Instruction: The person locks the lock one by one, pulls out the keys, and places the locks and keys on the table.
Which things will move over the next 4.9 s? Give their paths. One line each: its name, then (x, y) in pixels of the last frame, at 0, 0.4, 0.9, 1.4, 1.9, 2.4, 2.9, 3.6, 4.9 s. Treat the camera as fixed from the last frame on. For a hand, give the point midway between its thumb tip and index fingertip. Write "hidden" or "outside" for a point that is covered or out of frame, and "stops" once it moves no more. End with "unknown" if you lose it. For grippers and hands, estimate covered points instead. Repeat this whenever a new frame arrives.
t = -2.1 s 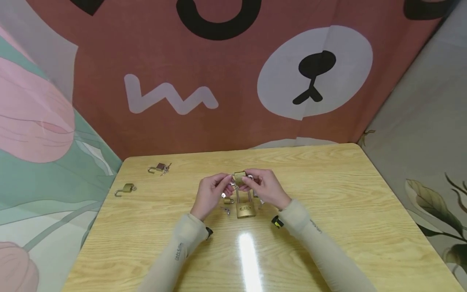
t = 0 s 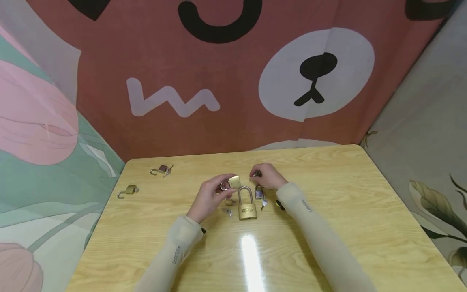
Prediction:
brass padlock: (233, 182) (235, 182) (234, 182) (236, 180) (239, 179) (239, 173) (238, 178) stops
left hand: (238, 184) (239, 184) (239, 183) (241, 182) (238, 178) (234, 173) (234, 178) (235, 180) (198, 174)
right hand: (253, 177) (253, 176) (250, 171) (243, 183) (243, 179) (244, 173) (242, 178) (243, 181) (241, 171)

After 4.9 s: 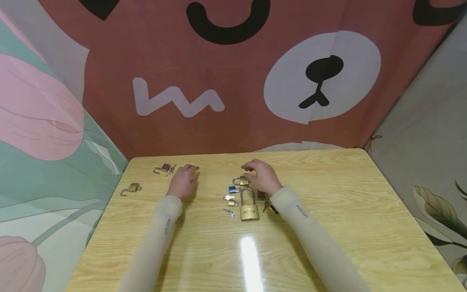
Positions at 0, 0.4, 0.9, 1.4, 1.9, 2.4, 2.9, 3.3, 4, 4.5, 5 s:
silver padlock: (166, 167) (167, 169) (169, 171) (184, 169) (206, 167) (228, 173) (229, 175) (227, 176) (230, 179) (236, 181) (240, 182)
bunch of silver keys: (172, 169) (172, 169) (173, 173) (189, 173) (210, 172) (224, 175) (220, 176) (220, 178) (224, 180) (228, 182) (231, 182)
left hand: (201, 173) (174, 168) (175, 173) (177, 170) (211, 165) (227, 169) (230, 175) (228, 175) (230, 176) (237, 179) (239, 180)
right hand: (244, 172) (222, 176) (213, 184) (221, 180) (229, 175) (232, 171) (237, 172) (240, 182) (241, 186) (248, 183) (246, 182)

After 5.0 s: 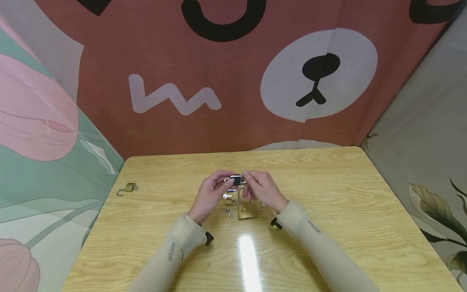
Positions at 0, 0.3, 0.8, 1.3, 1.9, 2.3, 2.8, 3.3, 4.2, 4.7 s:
silver padlock: (236, 180) (242, 182) (238, 181) (238, 182) (239, 183) (247, 178) (250, 175) (261, 168) (275, 175) (276, 175)
right hand: (243, 181) (243, 179) (238, 179) (236, 182) (236, 184) (243, 180) (247, 175) (259, 169) (274, 176) (274, 177)

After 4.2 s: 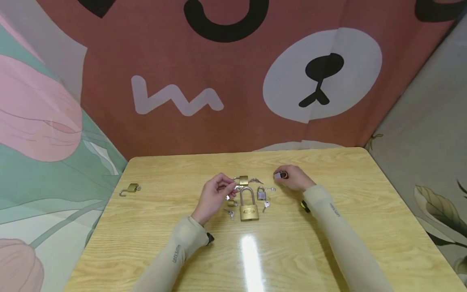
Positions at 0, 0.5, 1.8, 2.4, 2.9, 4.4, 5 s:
bunch of silver keys: (236, 186) (237, 186) (236, 187) (242, 185) (263, 172) (270, 179) (268, 179)
left hand: (237, 185) (238, 185) (237, 186) (246, 182) (264, 169) (274, 178) (262, 168)

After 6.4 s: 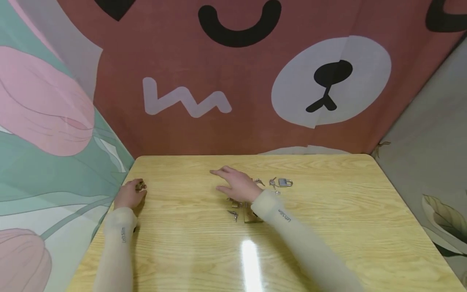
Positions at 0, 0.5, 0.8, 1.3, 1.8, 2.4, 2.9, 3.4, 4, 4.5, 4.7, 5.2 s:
brass padlock: (139, 187) (142, 185) (157, 175) (216, 174) (235, 175) (249, 174) (249, 175) stops
small single key: (145, 187) (148, 188) (163, 176) (223, 178) hidden hidden hidden hidden hidden hidden hidden (256, 177)
left hand: (145, 185) (146, 185) (161, 175) (221, 176) (242, 176) (242, 179) (241, 178) (241, 181) (244, 180) (252, 181) stops
right hand: (215, 179) (208, 187) (214, 183) (230, 176) (239, 175) (252, 174) (252, 180) (250, 183) (250, 182) (250, 181) (250, 181) (257, 179)

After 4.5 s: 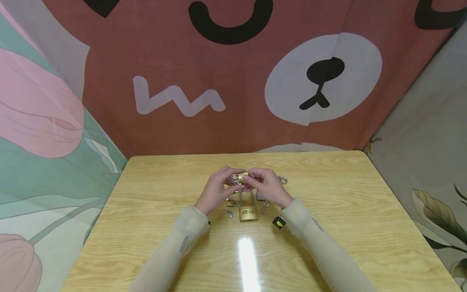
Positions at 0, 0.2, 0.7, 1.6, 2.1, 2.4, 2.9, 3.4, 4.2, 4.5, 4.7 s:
brass padlock: (242, 177) (243, 177) (243, 176) (245, 180) (249, 183) (251, 184) (254, 186) (269, 188) (284, 194) (283, 195) (283, 198)
small single key: hidden hidden (251, 176) (283, 182) (290, 193) (289, 197) hidden hidden hidden hidden hidden
left hand: (246, 179) (246, 179) (246, 179) (248, 184) (252, 186) (253, 187) (258, 189) (271, 189) (280, 198) (280, 203) (280, 204)
right hand: (245, 180) (244, 179) (251, 177) (284, 182) (292, 195) (292, 199) (276, 185) (272, 188) (288, 194) (288, 197) (287, 199)

